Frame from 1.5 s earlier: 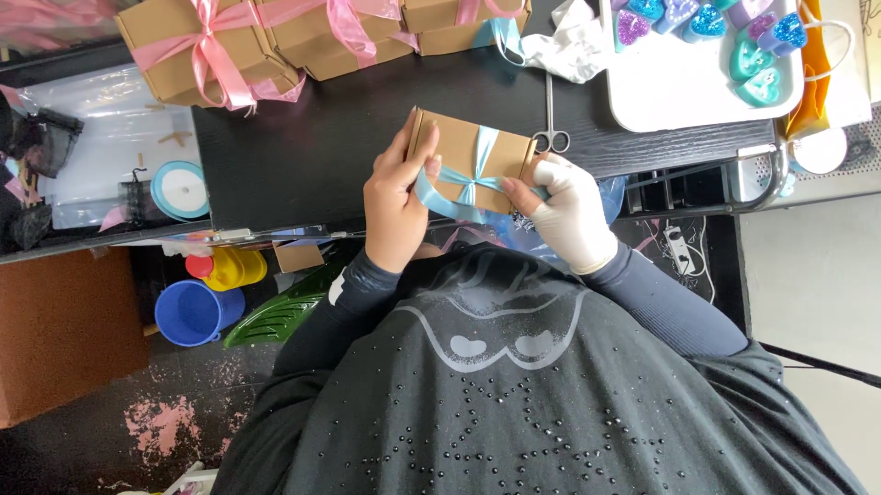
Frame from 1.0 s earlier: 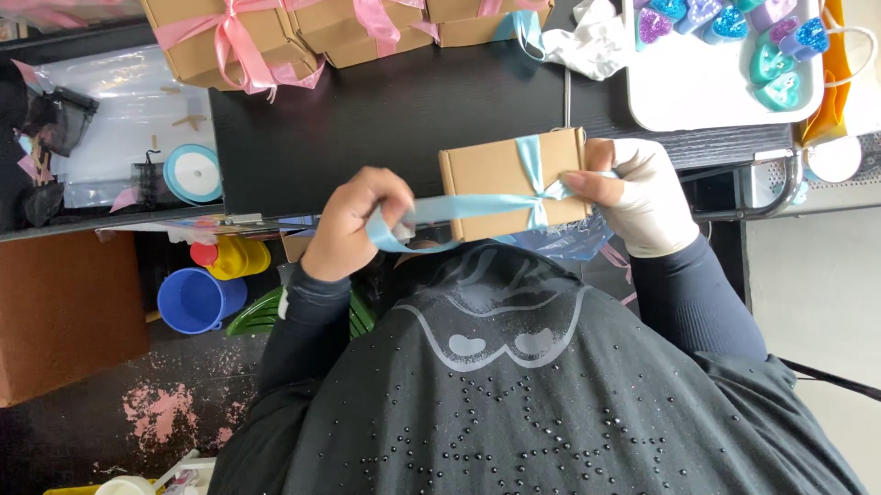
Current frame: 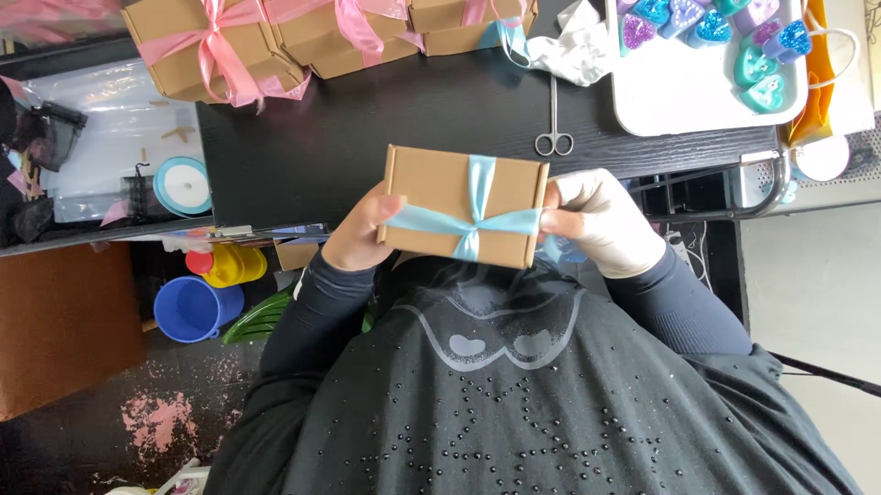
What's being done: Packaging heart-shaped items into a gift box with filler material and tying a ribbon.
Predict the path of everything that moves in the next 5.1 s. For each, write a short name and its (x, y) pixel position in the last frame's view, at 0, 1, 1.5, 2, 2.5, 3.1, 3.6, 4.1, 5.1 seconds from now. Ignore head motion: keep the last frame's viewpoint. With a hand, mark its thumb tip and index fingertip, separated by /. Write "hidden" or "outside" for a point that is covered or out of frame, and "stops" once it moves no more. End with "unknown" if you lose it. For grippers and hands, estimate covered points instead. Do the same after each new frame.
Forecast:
small brown cardboard box: (463, 206) (451, 150) (457, 143) (455, 148) (456, 146) (457, 148) (457, 146) (465, 147) (466, 160)
light blue satin ribbon: (474, 224) (463, 166) (473, 147) (472, 152) (463, 157) (450, 152) (472, 145) (475, 144) (496, 183)
left hand: (398, 199)/(437, 185) (426, 157)/(411, 132) (435, 151)/(379, 71) (468, 204)/(491, 174) (463, 209)/(476, 203) (399, 144)/(380, 88) (470, 162)/(459, 88) (470, 149)/(434, 62) (484, 215)/(498, 194)
right hand: (537, 217)/(538, 223) (535, 164)/(549, 179) (506, 143)/(514, 159) (499, 140)/(507, 164) (504, 148)/(502, 167) (499, 152)/(501, 183) (531, 149)/(535, 171) (477, 198)/(504, 176) (509, 217)/(504, 210)

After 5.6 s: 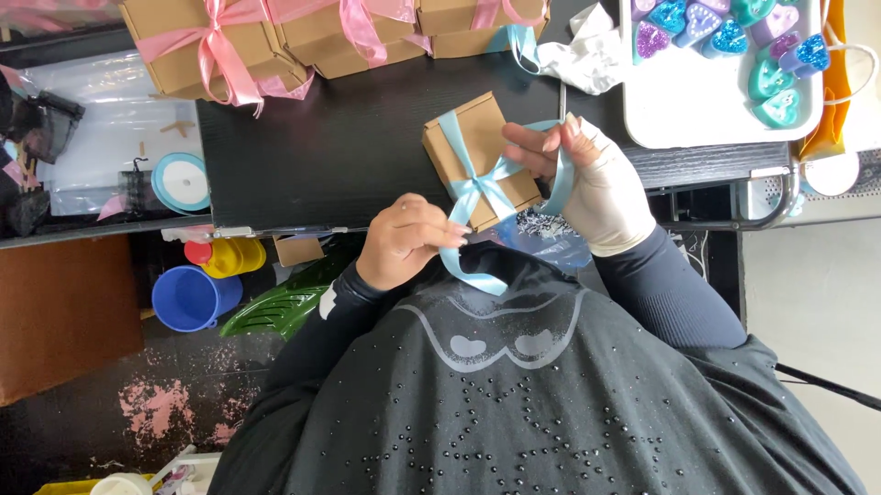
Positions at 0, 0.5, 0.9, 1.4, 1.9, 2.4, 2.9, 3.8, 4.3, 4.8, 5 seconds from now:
small brown cardboard box: (480, 161) (480, 161) (481, 155) (475, 147) (464, 145) (461, 150) (454, 150) (457, 155) (464, 162) stops
light blue satin ribbon: (480, 186) (477, 189) (471, 188) (450, 174) (439, 170) (437, 176) (431, 182) (454, 172) (480, 178) (469, 190) (468, 189)
left hand: (456, 240)/(456, 240) (443, 242)/(443, 239) (434, 231)/(432, 200) (442, 233)/(433, 223) (398, 196)/(435, 206) (372, 176)/(405, 187) (397, 210)/(422, 229) (455, 183)/(456, 173) (465, 201)/(472, 201) (466, 193)/(482, 177) (461, 186)/(472, 179)
right hand: (576, 124)/(552, 148) (513, 187)/(498, 174) (495, 199)/(484, 187) (481, 195)/(463, 173) (467, 191)/(449, 168) (464, 194)/(446, 173) (461, 195)/(441, 173) (477, 201)/(468, 193) (520, 153)/(497, 158) (483, 270)/(505, 262) (501, 232)/(530, 241)

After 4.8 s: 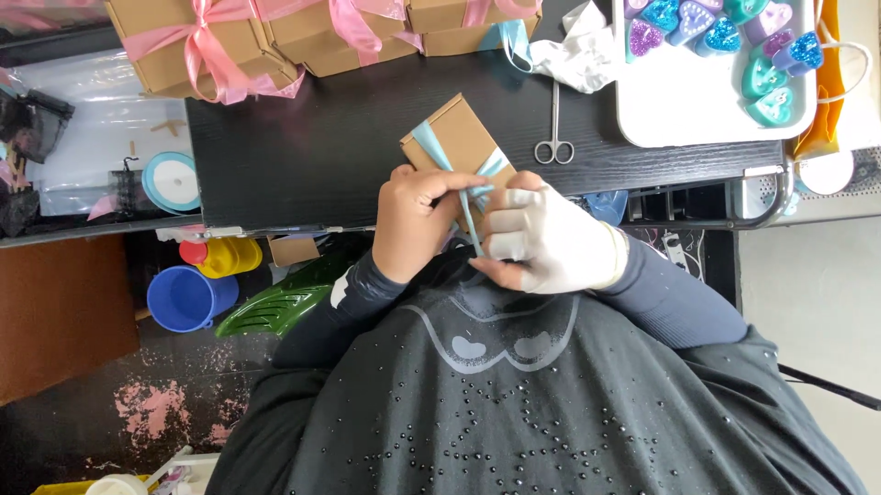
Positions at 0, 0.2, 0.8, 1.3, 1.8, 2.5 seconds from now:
small brown cardboard box: (461, 162) (461, 162) (475, 174) (474, 175) (481, 167) (481, 167)
light blue satin ribbon: (468, 190) (467, 188) (489, 199) (488, 202) (481, 195) (478, 187)
left hand: (465, 192)/(480, 176) (460, 186)/(471, 179) (472, 202)/(492, 200) (481, 199)/(469, 159) (456, 192)/(432, 162) (433, 189)/(418, 171)
right hand: (482, 270)/(504, 261) (501, 232)/(529, 240) (501, 203)/(532, 200) (499, 214)/(498, 182) (504, 188)/(524, 191) (521, 171)/(538, 175)

